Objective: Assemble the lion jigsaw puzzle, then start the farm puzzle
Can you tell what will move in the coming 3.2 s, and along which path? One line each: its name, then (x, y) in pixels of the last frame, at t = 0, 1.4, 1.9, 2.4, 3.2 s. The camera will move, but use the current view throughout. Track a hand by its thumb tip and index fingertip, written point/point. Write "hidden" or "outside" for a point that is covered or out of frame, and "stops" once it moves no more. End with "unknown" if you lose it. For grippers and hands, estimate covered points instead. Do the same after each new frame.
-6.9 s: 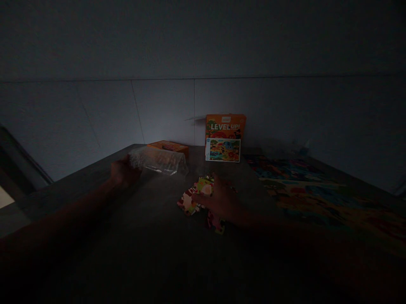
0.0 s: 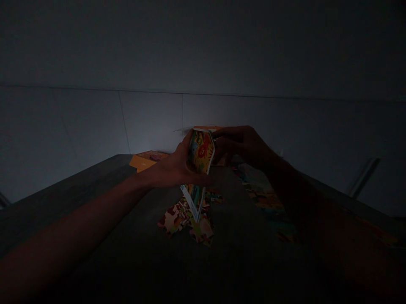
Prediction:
folded puzzle picture leaflet: (199, 169) (198, 161) (187, 145) (212, 169) (208, 156)
left hand: (213, 182)/(203, 130) (179, 147)/(188, 142) unknown
right hand: (212, 143)/(204, 143) (231, 128)/(237, 140) (240, 120)/(246, 129) (212, 136)/(212, 140) (215, 152)/(216, 155)

